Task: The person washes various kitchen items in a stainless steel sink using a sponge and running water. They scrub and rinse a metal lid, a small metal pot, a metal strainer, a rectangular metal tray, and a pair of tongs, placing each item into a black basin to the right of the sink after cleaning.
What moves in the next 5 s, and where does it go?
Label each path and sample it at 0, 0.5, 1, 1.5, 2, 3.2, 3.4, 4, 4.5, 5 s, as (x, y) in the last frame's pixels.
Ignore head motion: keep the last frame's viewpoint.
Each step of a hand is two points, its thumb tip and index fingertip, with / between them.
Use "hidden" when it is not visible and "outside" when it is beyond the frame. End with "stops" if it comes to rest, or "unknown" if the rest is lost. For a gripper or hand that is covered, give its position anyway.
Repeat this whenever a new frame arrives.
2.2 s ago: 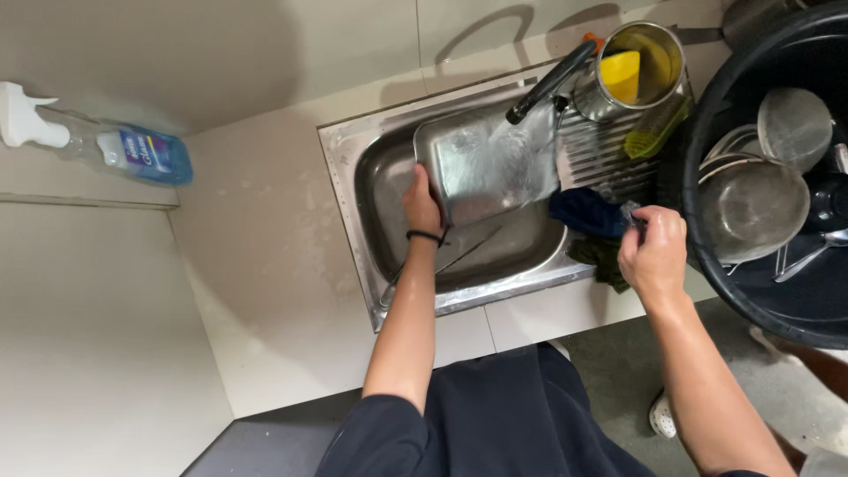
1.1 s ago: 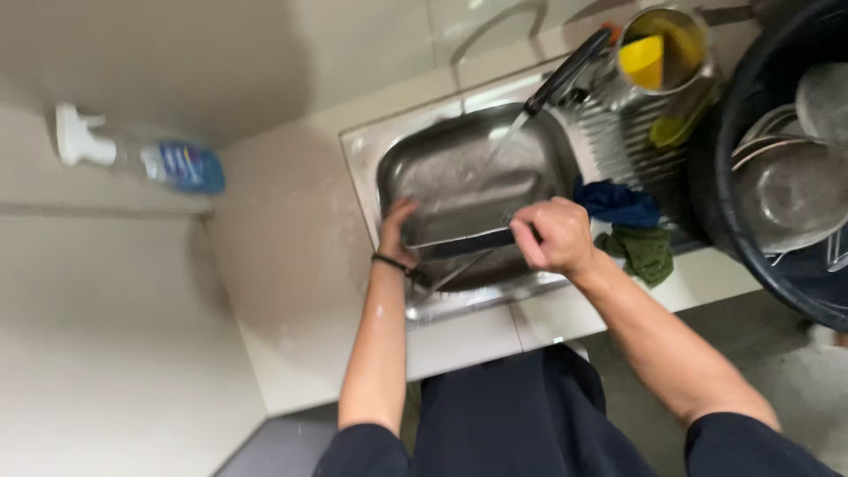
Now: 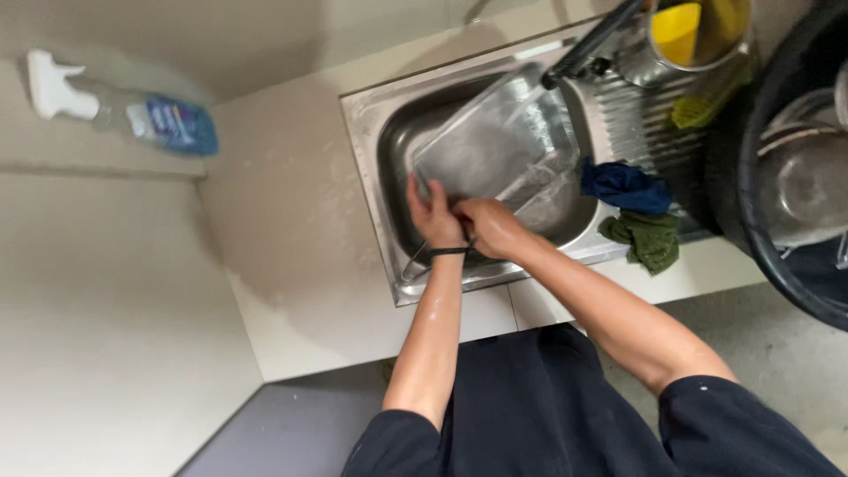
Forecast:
rectangular metal tray: (497, 148) (507, 156) (509, 173) (511, 169) (518, 179) (486, 166) (481, 181) (474, 195) (498, 173) (485, 168)
dark gray scouring pad: (461, 212) (444, 178) (464, 146) hidden hidden (452, 229) (458, 212) (476, 158) (419, 183) (449, 223)
left hand: (435, 181)/(412, 171) (428, 181)/(412, 167) (447, 199)/(418, 161) (451, 200)/(416, 171) (462, 201)/(427, 174) (424, 167)/(403, 142) (460, 183)/(426, 155) (435, 226)/(420, 209) (416, 210)/(422, 192) (425, 194)/(419, 176)
right hand: (468, 225)/(459, 219) (433, 183)/(429, 175) (455, 137)/(457, 141) (460, 145)/(463, 144) (491, 129)/(496, 127) (447, 236)/(442, 231) (448, 194)/(444, 186) (474, 158)/(472, 151) (432, 191)/(423, 176) (459, 191)/(449, 185)

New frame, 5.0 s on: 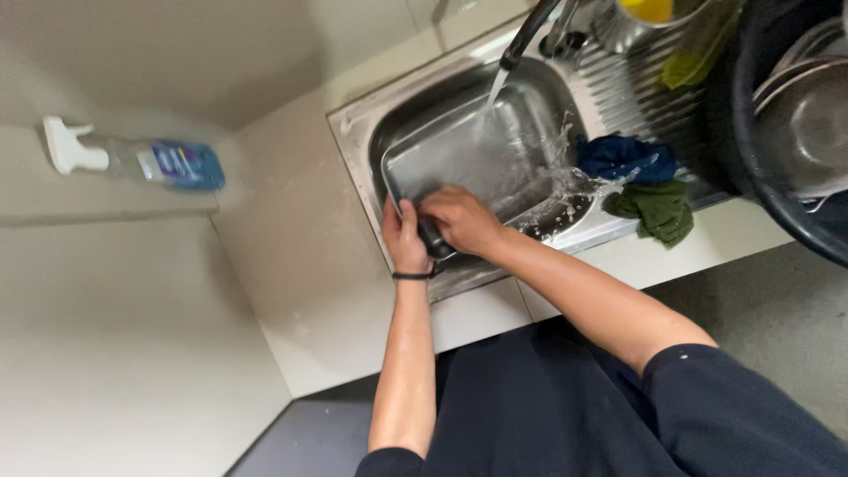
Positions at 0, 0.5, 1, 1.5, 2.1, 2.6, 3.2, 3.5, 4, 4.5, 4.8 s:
rectangular metal tray: (464, 170) (480, 178) (470, 191) (440, 164) (426, 181) (449, 195) (445, 191) (440, 193) (435, 182) (440, 177) (454, 156)
dark gray scouring pad: (429, 228) (443, 184) (434, 200) (449, 216) (453, 144) (451, 142) (458, 121) (435, 145) (470, 131) (486, 193) hidden
left hand: (405, 201)/(400, 183) (429, 209)/(407, 188) (419, 215)/(402, 197) (397, 201)/(373, 187) (404, 215)/(372, 201) (422, 237)/(395, 207) (427, 237)/(387, 199) (420, 232)/(383, 199) (396, 218)/(371, 174) (408, 208)/(374, 174) (410, 201)/(383, 177)
right hand: (437, 196)/(426, 191) (450, 177)/(443, 166) (445, 186)/(437, 181) (452, 221)/(440, 214) (462, 142)/(453, 139) (451, 133)/(449, 132) (456, 128)/(448, 122) (442, 148)/(435, 148) (481, 144)/(471, 133) (492, 193)/(488, 190) (590, 161)/(582, 130)

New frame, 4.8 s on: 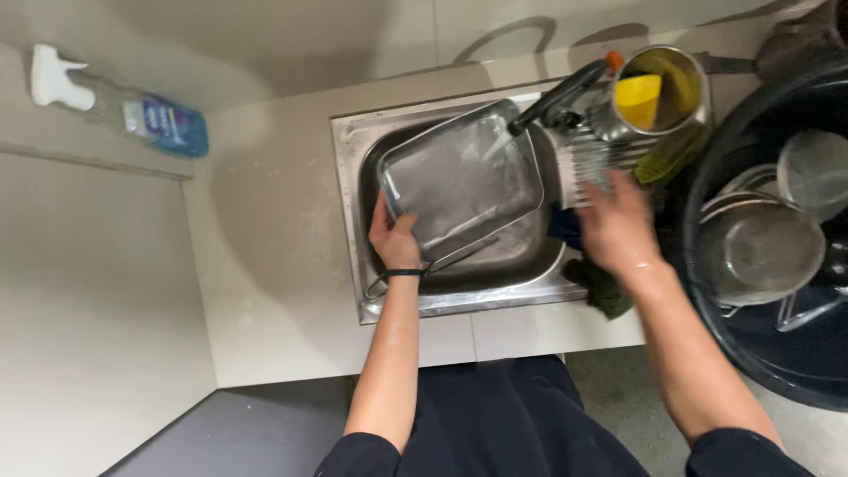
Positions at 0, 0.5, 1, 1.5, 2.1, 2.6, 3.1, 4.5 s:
rectangular metal tray: (461, 182) (470, 183) (464, 188) (442, 174) (550, 205) (488, 185) (479, 145) outside
metal tongs: (444, 262) (444, 262) (444, 262) (444, 262) (444, 262) (444, 262) (444, 262) (505, 264)
left hand: (411, 215)/(388, 186) (427, 211)/(404, 199) (425, 212)/(398, 196) (396, 196)/(372, 176) (475, 160)/(480, 167) (421, 181)/(418, 161) (414, 122)/(408, 144) (480, 280)/(460, 219)
right hand: (586, 212)/(584, 184) (468, 146)/(477, 136) (448, 167)/(468, 128) (439, 242)/(436, 217) (584, 273)/(609, 237) (534, 222)/(568, 172) (527, 191)/(563, 153) outside

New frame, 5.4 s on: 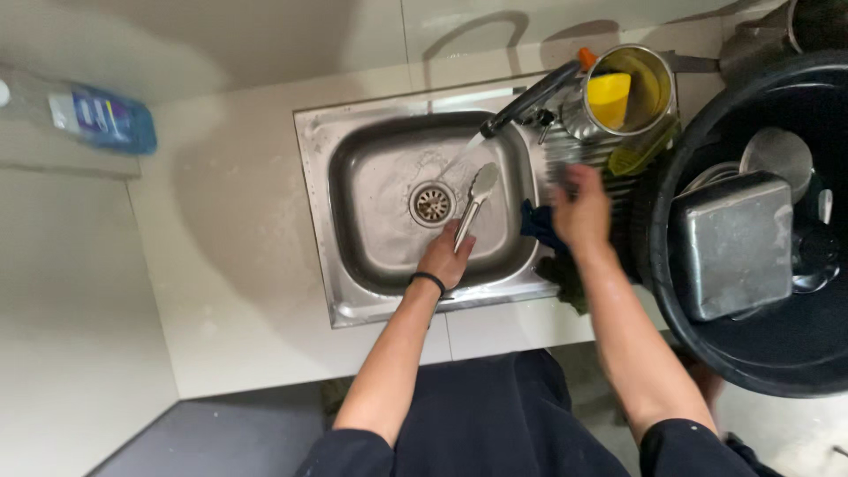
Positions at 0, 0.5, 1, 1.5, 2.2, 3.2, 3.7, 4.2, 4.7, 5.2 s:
metal tongs: (466, 223) (457, 257) (436, 273) (439, 268) (447, 270) (460, 302) (456, 240) (400, 121) (450, 154) (459, 147)
dark gray scouring pad: (566, 180) (548, 158) (477, 207) (481, 193) (514, 188) (474, 233) hidden hidden hidden hidden
left hand: (472, 237)/(458, 218) (473, 267)/(458, 241) (445, 280)/(455, 258) (433, 279)/(433, 240) (448, 266)/(455, 259) (451, 286)/(456, 290) (458, 223)/(472, 209) (440, 150)/(439, 142) (429, 118)/(437, 125) (444, 138)/(459, 135)
right hand: (553, 191)/(567, 174) (525, 154)/(531, 148) (474, 211)/(476, 205) (483, 190)/(480, 187) (515, 188)/(520, 173) (482, 225)/(481, 220) (519, 220)/(553, 172) (434, 165)/(436, 154) (487, 237)/(499, 238) (509, 202)/(505, 226)

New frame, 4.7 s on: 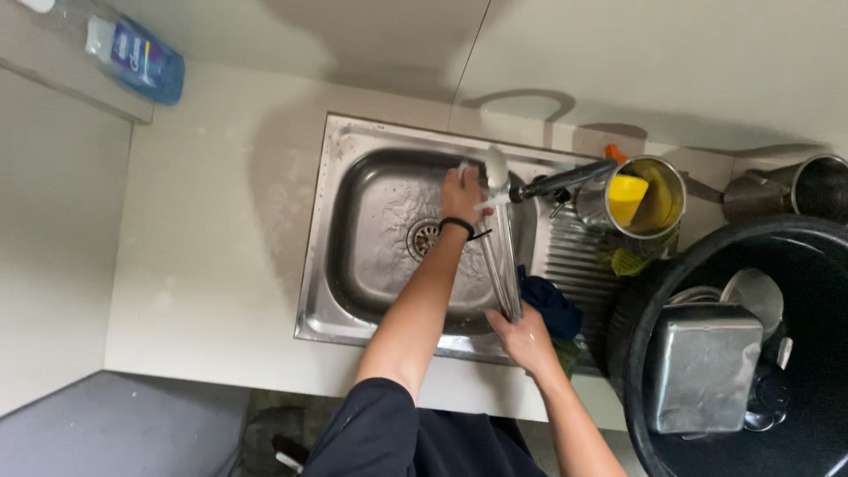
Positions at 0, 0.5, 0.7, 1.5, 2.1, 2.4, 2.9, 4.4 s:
metal tongs: (498, 238) (511, 242) (505, 232) (502, 242) (500, 236) (504, 243) (475, 160) (467, 169)
left hand: (471, 172)/(475, 180) (481, 199)/(494, 200) (495, 199)/(496, 195) (469, 160)/(466, 172) (450, 181)/(447, 173) (459, 184)/(459, 183) (465, 171)/(469, 167) (467, 178)/(471, 184)
right hand: (489, 312)/(500, 316) (523, 285)/(509, 305) (516, 284)/(510, 306) (500, 315)/(518, 303) (524, 297)/(535, 275) (526, 301)/(537, 280) (463, 208)/(471, 199) (486, 264)/(500, 219)

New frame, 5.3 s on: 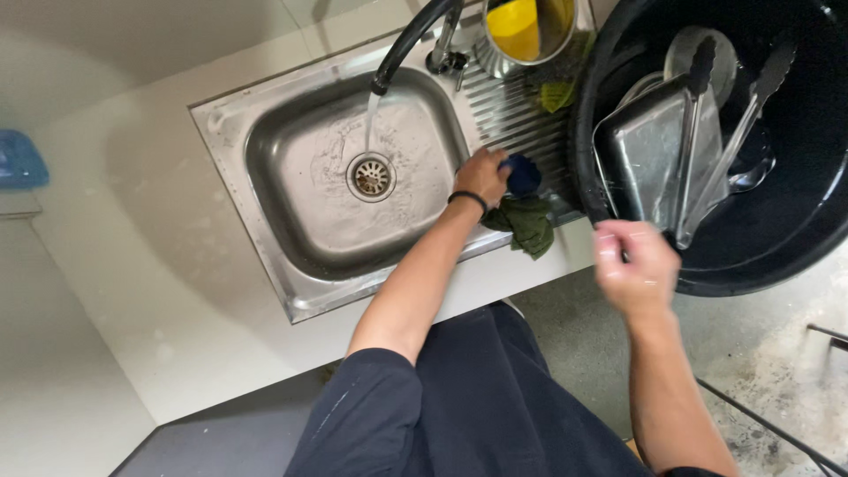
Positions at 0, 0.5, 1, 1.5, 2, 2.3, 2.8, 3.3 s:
dark blue cloth: (519, 174) (485, 102) stops
olive green cloth: (523, 223) (460, 175) (345, 147) (363, 140) (360, 148) (387, 173) (434, 172) (493, 172)
left hand: (508, 171)/(506, 158) (310, 102)/(335, 94) (301, 150)/(295, 145) (330, 142)/(317, 128) (296, 129)/(309, 136) (377, 170)/(361, 183) (418, 230)/(420, 220) (437, 225)/(438, 215)
right hand: (602, 235)/(604, 227) (444, 182)/(443, 158) (312, 165)/(290, 116) (341, 118)/(346, 102) (314, 139)/(321, 138) (333, 149)/(321, 153) (306, 189)/(333, 198) (464, 193)/(458, 183)

